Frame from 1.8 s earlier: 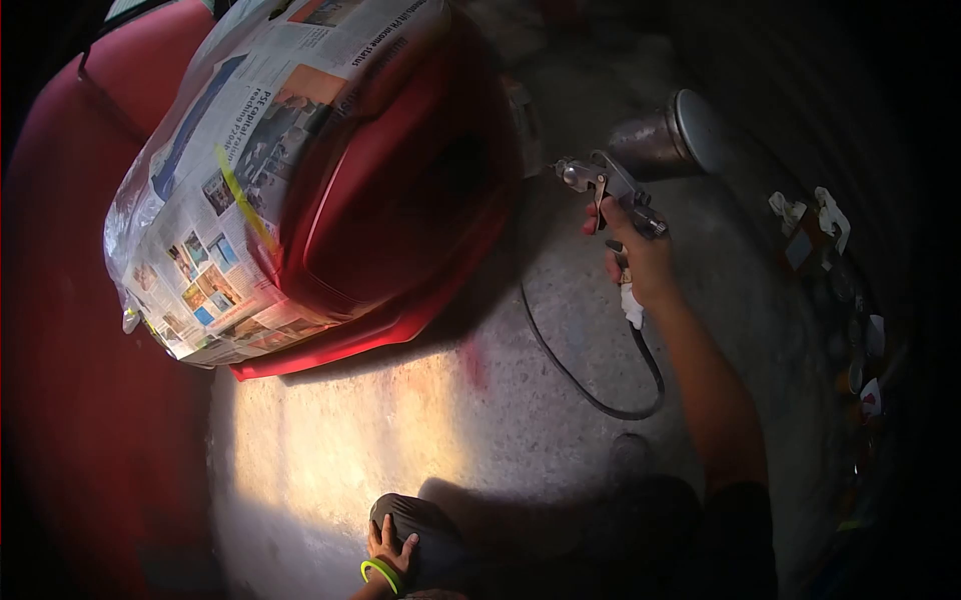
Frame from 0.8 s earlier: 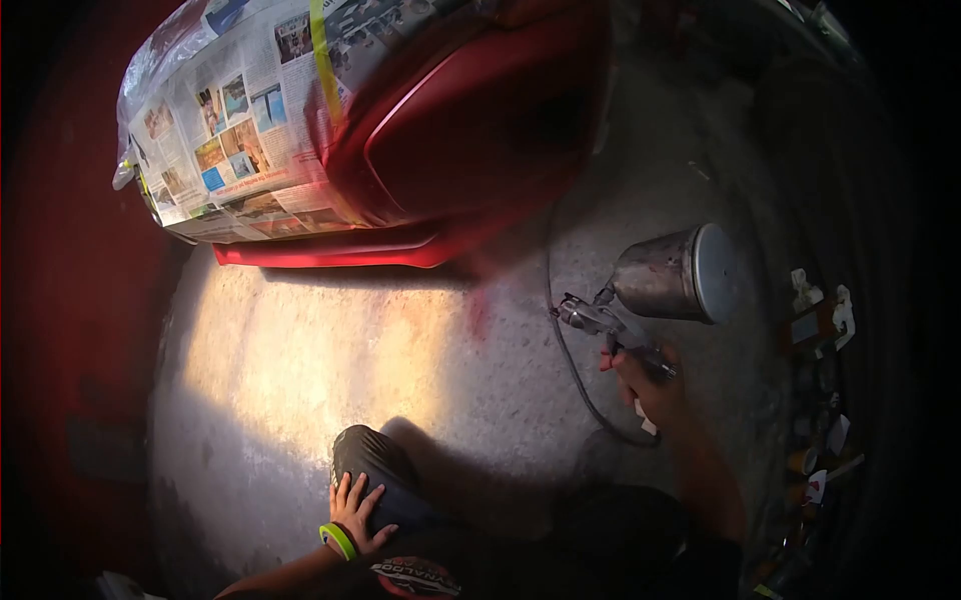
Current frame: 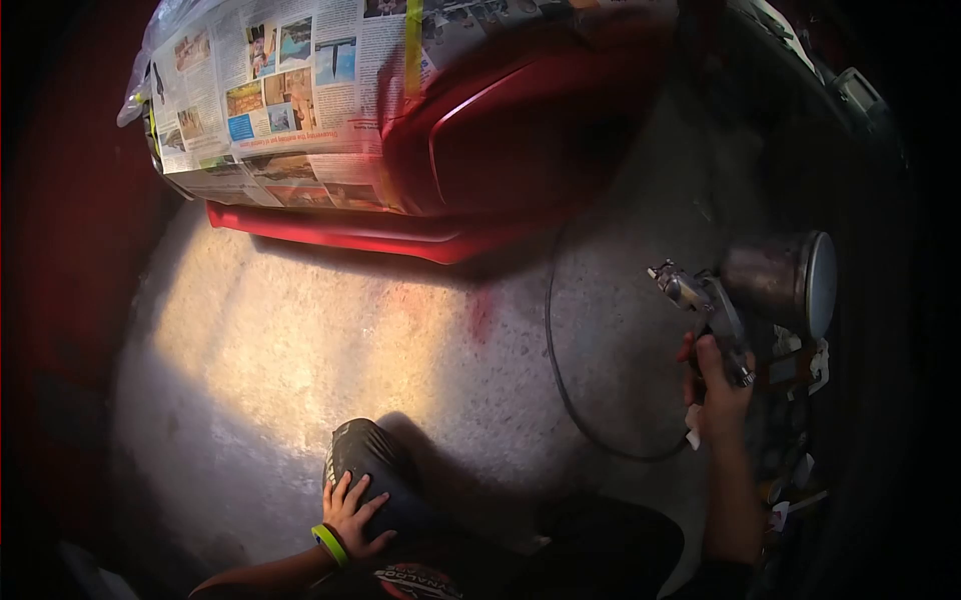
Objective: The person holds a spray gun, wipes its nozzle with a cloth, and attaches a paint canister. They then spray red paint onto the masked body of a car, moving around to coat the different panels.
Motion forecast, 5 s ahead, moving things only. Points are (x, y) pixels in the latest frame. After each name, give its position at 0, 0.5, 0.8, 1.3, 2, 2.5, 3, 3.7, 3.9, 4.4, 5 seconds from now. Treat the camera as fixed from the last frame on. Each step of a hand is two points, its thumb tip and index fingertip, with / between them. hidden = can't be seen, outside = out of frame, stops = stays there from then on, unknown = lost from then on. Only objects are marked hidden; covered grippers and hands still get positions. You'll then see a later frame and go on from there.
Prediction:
metal spray gun with paint canister: (718, 300) (715, 282) (718, 256) (589, 383) (526, 384) (616, 331) (694, 305) (629, 346) (632, 346) (414, 329) (688, 296)
left hand: (394, 535)/(387, 498) (395, 531)/(394, 499) (401, 532)/(404, 503) (409, 532)/(416, 505) (403, 532)/(410, 505) (401, 532)/(407, 505) unknown
right hand: (700, 338)/(691, 333) (712, 365)/(675, 311) (712, 313)/(681, 286) (567, 435)/(564, 410) (510, 418)/(505, 406) (594, 344)/(585, 347) (664, 311)/(656, 314) (609, 361)/(595, 364) (616, 349)/(603, 359) (401, 351)/(415, 359) (679, 300)/(670, 305)

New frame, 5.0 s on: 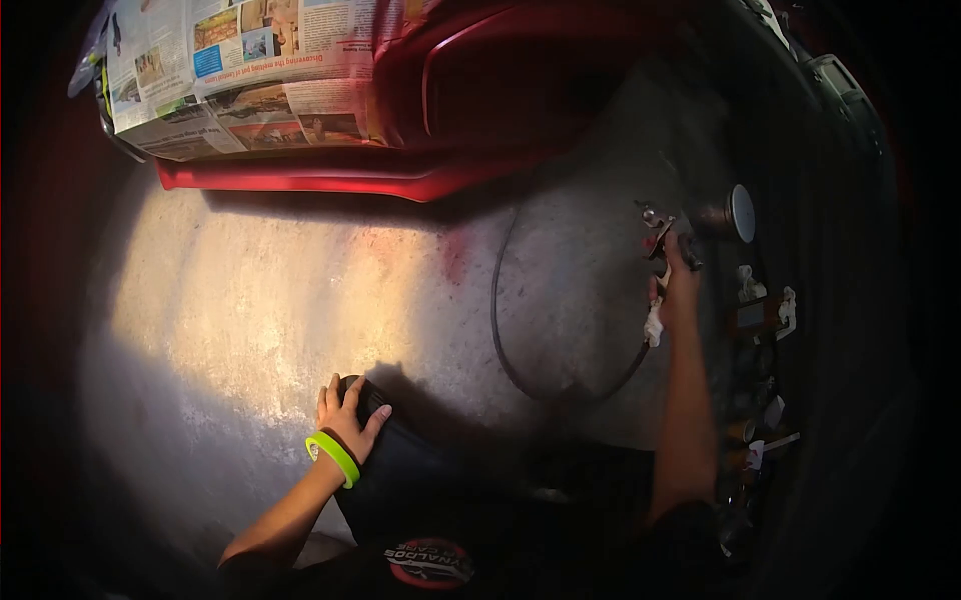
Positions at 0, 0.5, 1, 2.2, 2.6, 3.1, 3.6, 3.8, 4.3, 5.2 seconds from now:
metal spray gun with paint canister: (680, 229) (761, 224) (837, 225) (831, 52) (811, 36) (772, 4) outside outside outside outside
left hand: (386, 418)/(359, 384) (392, 490)/(370, 477) unknown
right hand: (673, 232)/(661, 238) (757, 250)/(750, 235) (846, 254)/(834, 238) (837, 60)/(831, 56) (818, 42)/(815, 46) (777, 6)/(772, 11) outside outside outside outside

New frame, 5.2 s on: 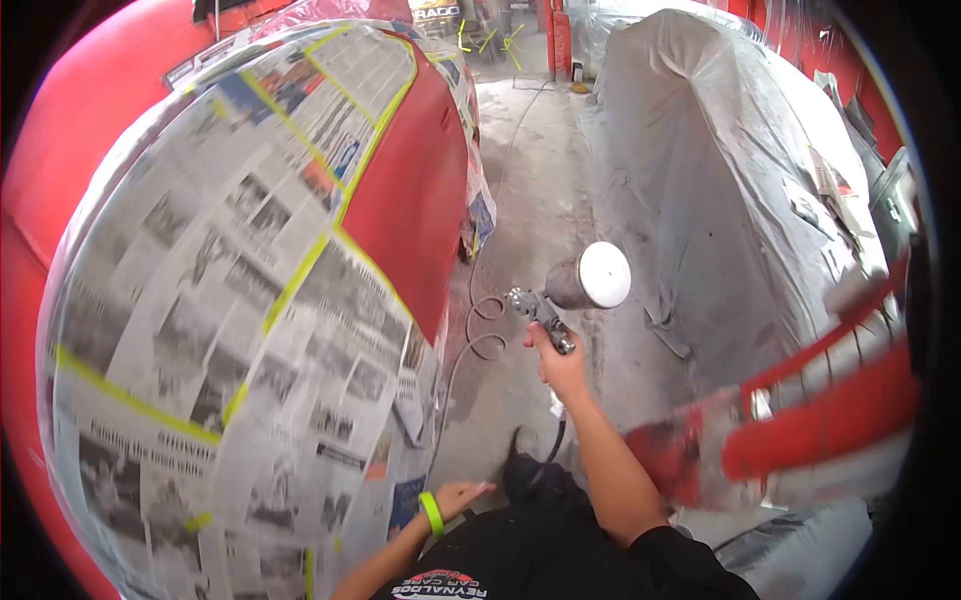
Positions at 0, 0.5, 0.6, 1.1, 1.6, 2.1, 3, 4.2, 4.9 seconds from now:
metal spray gun with paint canister: (548, 310) (550, 137) (544, 123) (540, 119) (541, 149) (534, 203) (515, 215) (508, 252) (515, 203)
left hand: (482, 486)/(489, 488) (496, 347)/(478, 361) (506, 315)/(489, 332) (535, 253)/(534, 275) (611, 233)/(593, 264) (654, 289)/(630, 325) (652, 304)/(637, 332) stops
right hand: (532, 326)/(532, 337) (543, 146)/(546, 155) (541, 134)/(545, 138) (543, 125)/(542, 125) (547, 151)/(546, 155) (539, 209)/(539, 212) (513, 221)/(514, 227) (508, 255)/(509, 263) (512, 209)/(514, 215)

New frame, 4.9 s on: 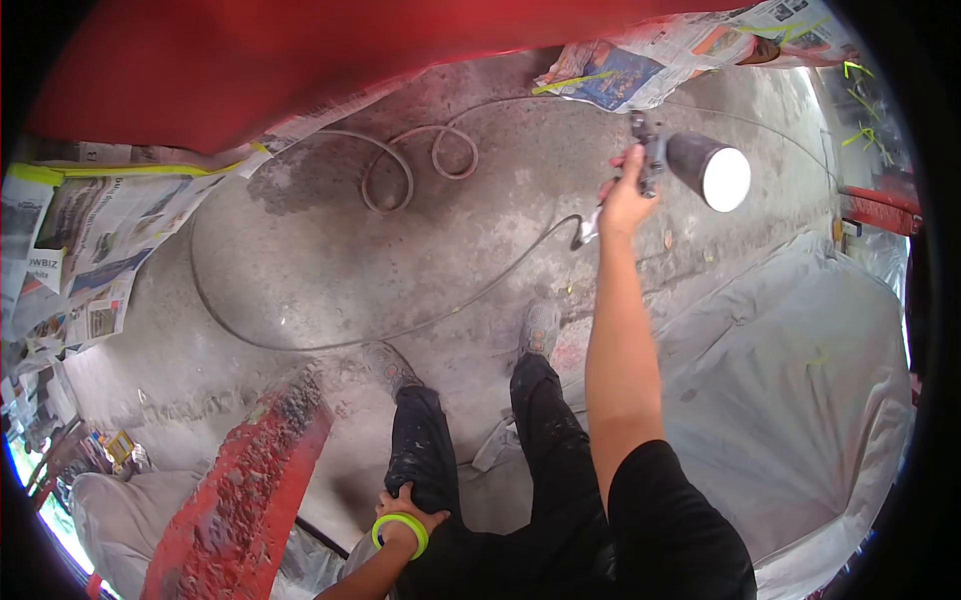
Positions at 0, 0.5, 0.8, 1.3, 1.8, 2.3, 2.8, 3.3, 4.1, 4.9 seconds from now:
metal spray gun with paint canister: (653, 150) (514, 163) (696, 149) (426, 199) (747, 147) (417, 197) (768, 154) (371, 190) (655, 154) (821, 178)
right hand: (630, 145)/(618, 152) (496, 185)/(493, 183) (668, 143)/(658, 147) (421, 223)/(426, 219) (725, 137)/(708, 143) (413, 237)/(412, 233) (747, 142)/(728, 147) (352, 254)/(370, 218) (622, 185)/(607, 194) (805, 166)/(783, 175)

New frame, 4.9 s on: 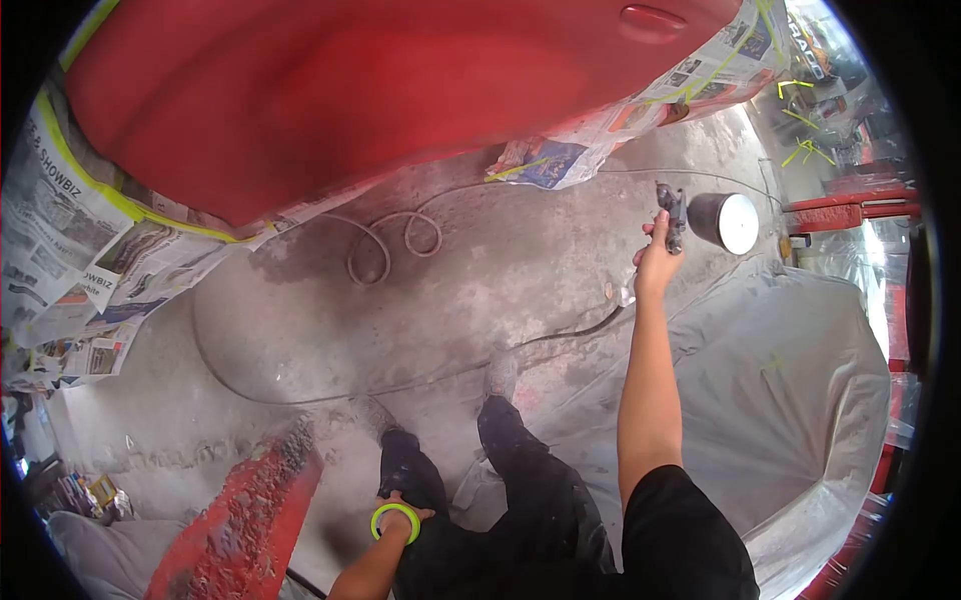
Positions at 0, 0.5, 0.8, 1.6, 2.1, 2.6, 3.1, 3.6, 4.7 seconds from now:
metal spray gun with paint canister: (676, 214) (422, 279) (624, 202) (490, 240) (710, 216) (529, 223) (724, 232) (452, 259) (706, 206)
left hand: (433, 513)/(395, 495) (442, 528)/(390, 500) (453, 535)/(391, 502) stops
right hand: (658, 211)/(646, 222) (423, 315)/(431, 302) (611, 219)/(599, 227) (484, 283)/(481, 271) (692, 218)/(675, 221) (524, 273)/(512, 248) (704, 232)/(683, 232) (433, 326)/(429, 271) (693, 204)/(674, 205)

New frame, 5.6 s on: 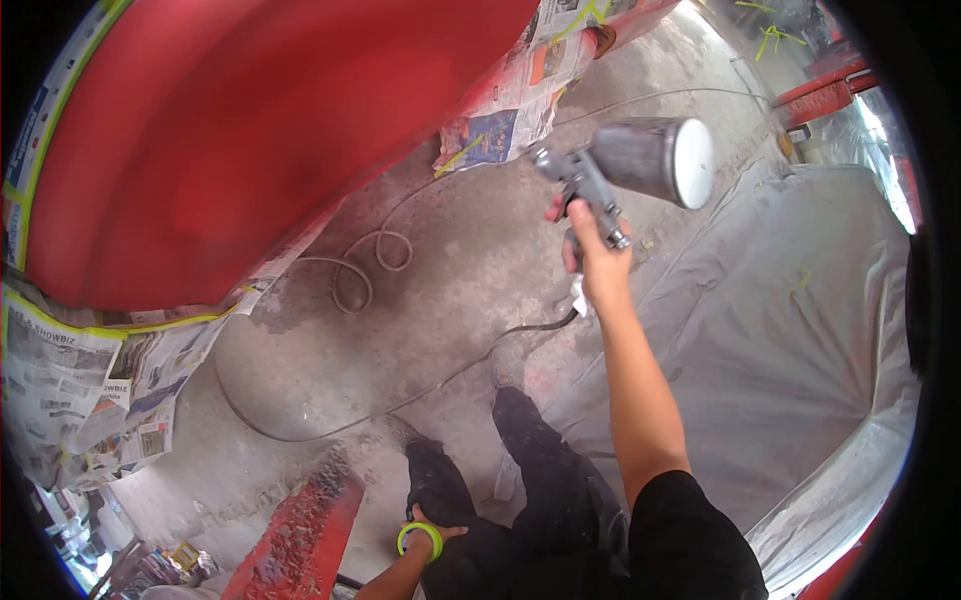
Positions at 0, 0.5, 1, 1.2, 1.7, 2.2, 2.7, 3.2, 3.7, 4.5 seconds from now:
metal spray gun with paint canister: (592, 180) (562, 177) (586, 152) (545, 180) (598, 178) (453, 252) (293, 366) (367, 319) (361, 312) (392, 263)
right hand: (578, 194)/(564, 198) (547, 193)/(543, 202) (564, 161)/(559, 171) (535, 204)/(525, 206) (565, 187)/(552, 191) (421, 304)/(422, 285) (293, 393)/(294, 373) (347, 346)/(350, 323) (339, 342)/(346, 326) (370, 290)/(381, 285)

